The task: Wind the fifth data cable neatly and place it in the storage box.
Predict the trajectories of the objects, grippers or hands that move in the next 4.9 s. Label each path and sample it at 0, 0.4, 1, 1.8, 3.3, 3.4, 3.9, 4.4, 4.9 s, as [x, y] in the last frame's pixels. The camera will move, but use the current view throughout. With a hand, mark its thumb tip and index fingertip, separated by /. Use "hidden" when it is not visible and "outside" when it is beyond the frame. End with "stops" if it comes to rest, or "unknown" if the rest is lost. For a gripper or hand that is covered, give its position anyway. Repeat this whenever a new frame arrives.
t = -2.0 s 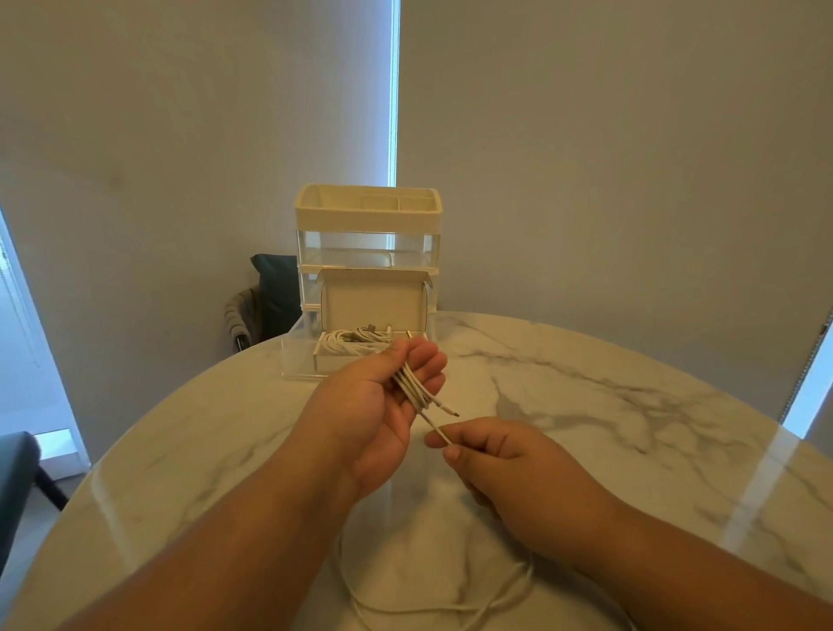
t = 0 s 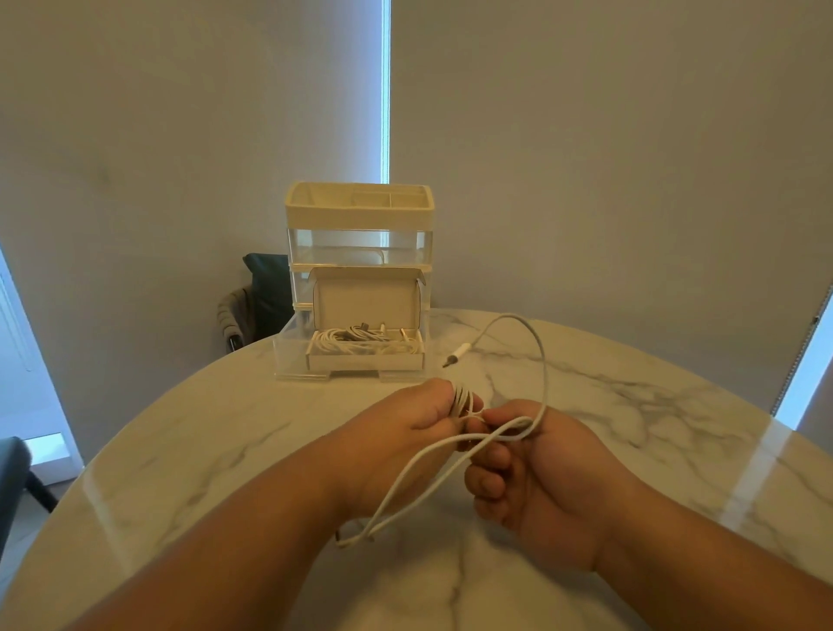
white data cable: [466, 414] [474, 432] [462, 432] [438, 402] [476, 434] [477, 435] [488, 438] [439, 407] [414, 392]
right hand: [478, 423]/[475, 436] [475, 427]/[470, 445] [487, 399]/[457, 445] [450, 431]/[454, 429] [478, 399]/[478, 413] [474, 392]/[474, 406] [478, 399]/[475, 395] [428, 428]/[431, 433] [432, 481]/[409, 448]

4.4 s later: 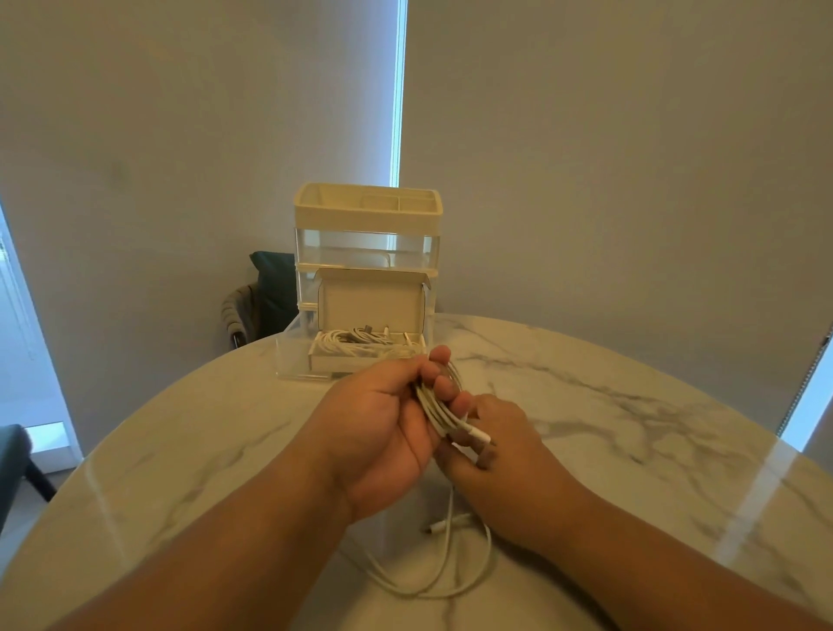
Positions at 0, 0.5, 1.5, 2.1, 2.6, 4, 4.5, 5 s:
white data cable: [440, 414] [416, 397] [408, 398] [464, 415] [477, 416] [501, 424] [442, 426] [443, 433]
left hand: [436, 363]/[459, 350] [403, 351]/[429, 346] [398, 345]/[417, 344] [469, 399]/[488, 401] [481, 442]/[495, 456] [461, 474]/[467, 490] [450, 437]/[454, 468] [461, 427]/[476, 465]
right hand: [428, 434]/[431, 439] [430, 489]/[408, 454] [437, 479]/[412, 487] [462, 437]/[451, 439] [485, 440]/[469, 448] [584, 363]/[579, 335] [498, 430]/[488, 422] [490, 413]/[492, 414]

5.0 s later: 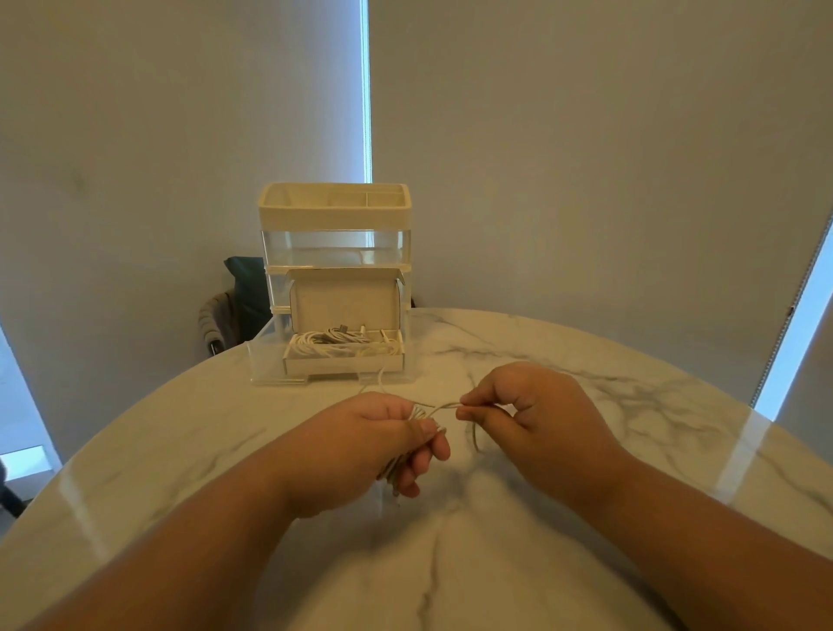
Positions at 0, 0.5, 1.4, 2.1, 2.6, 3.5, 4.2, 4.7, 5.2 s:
white data cable: [414, 429] [365, 424] [419, 451] [454, 460] [434, 420] [429, 425] [431, 416] [439, 432] [430, 424]
left hand: [432, 421]/[448, 459] [384, 388]/[401, 417] [447, 413]/[465, 447] [476, 450]/[511, 474] [449, 380]/[473, 396] [446, 372]/[477, 394] [457, 396]/[491, 406] [465, 404]/[494, 422] [445, 384]/[474, 393]
right hand: [460, 405]/[463, 406] [596, 355]/[583, 357] [458, 403]/[427, 392] [460, 406]/[442, 407] [469, 389]/[442, 361] [465, 407]/[429, 409] [439, 454]/[429, 382] [445, 457]/[431, 390] [431, 477]/[406, 401]

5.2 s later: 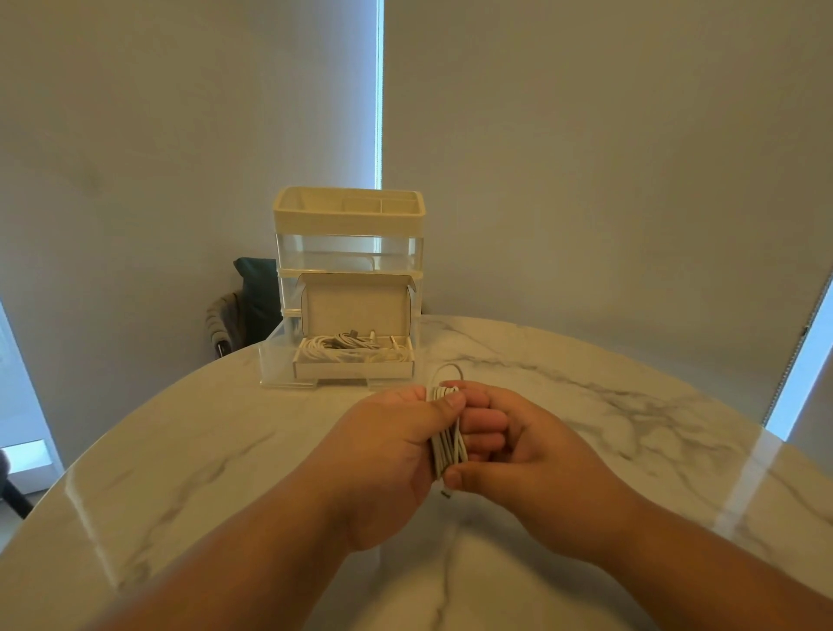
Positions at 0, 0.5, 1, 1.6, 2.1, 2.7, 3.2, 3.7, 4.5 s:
white data cable: [446, 435] [444, 434] [477, 456] [393, 392] [430, 404] [446, 484] [459, 489] [471, 492] [474, 461]
left hand: [462, 394]/[490, 404] [461, 398]/[484, 405] [511, 412]/[539, 426] [381, 343]/[408, 338] [458, 411]/[472, 418] [464, 465]/[486, 471] [488, 477]/[500, 485] [498, 472]/[510, 489] [491, 473]/[529, 466]
right hand: [447, 489]/[425, 410] [448, 497]/[424, 408] [460, 429]/[452, 430] [413, 475]/[378, 449] [438, 478]/[423, 478] [451, 484]/[434, 461] [479, 474]/[477, 461] [486, 467]/[483, 446] [492, 409]/[474, 409]

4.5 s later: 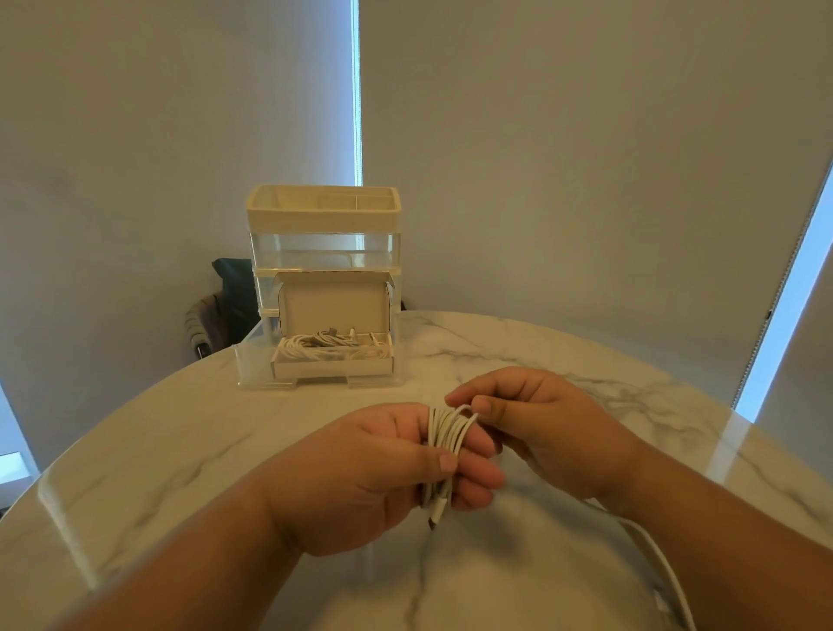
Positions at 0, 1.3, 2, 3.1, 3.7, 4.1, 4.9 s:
white data cable: [444, 453] [441, 458] [433, 439] [437, 458] [360, 388] [341, 388] [436, 475]
left hand: [459, 463]/[494, 456] [459, 458]/[484, 454] [444, 418]/[477, 420] [461, 411]/[491, 429] [346, 336]/[376, 331] [333, 339]/[357, 339] [449, 441]/[478, 456]
right hand: [463, 402]/[445, 402] [489, 403]/[482, 400] [420, 475]/[433, 453] [428, 413]/[425, 421] [436, 477]/[414, 488] [395, 467]/[365, 445] [451, 430]/[420, 427]

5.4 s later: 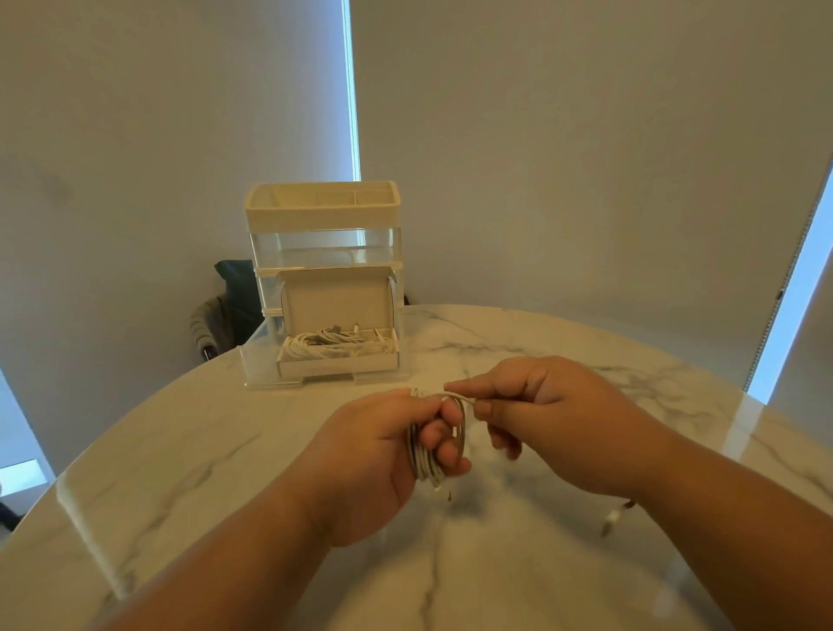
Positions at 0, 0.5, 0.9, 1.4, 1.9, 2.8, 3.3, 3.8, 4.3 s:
white data cable: [432, 440] [433, 435] [365, 385] [390, 402] [434, 443] [417, 449] [426, 439] [416, 444] [430, 446]
left hand: [449, 403]/[465, 422] [444, 376]/[450, 407] [346, 330]/[372, 326] [409, 380]/[420, 371] [440, 378]/[469, 420] [443, 431]/[460, 440] [440, 405]/[462, 412] [419, 421]/[428, 428] [431, 416]/[428, 447]
right hand: [473, 401]/[441, 393] [463, 406]/[450, 415] [425, 480]/[401, 496] [407, 463]/[421, 476] [454, 420]/[444, 426] [462, 442]/[459, 416] [439, 417]/[430, 426] [423, 426]/[405, 432] [423, 436]/[417, 440]

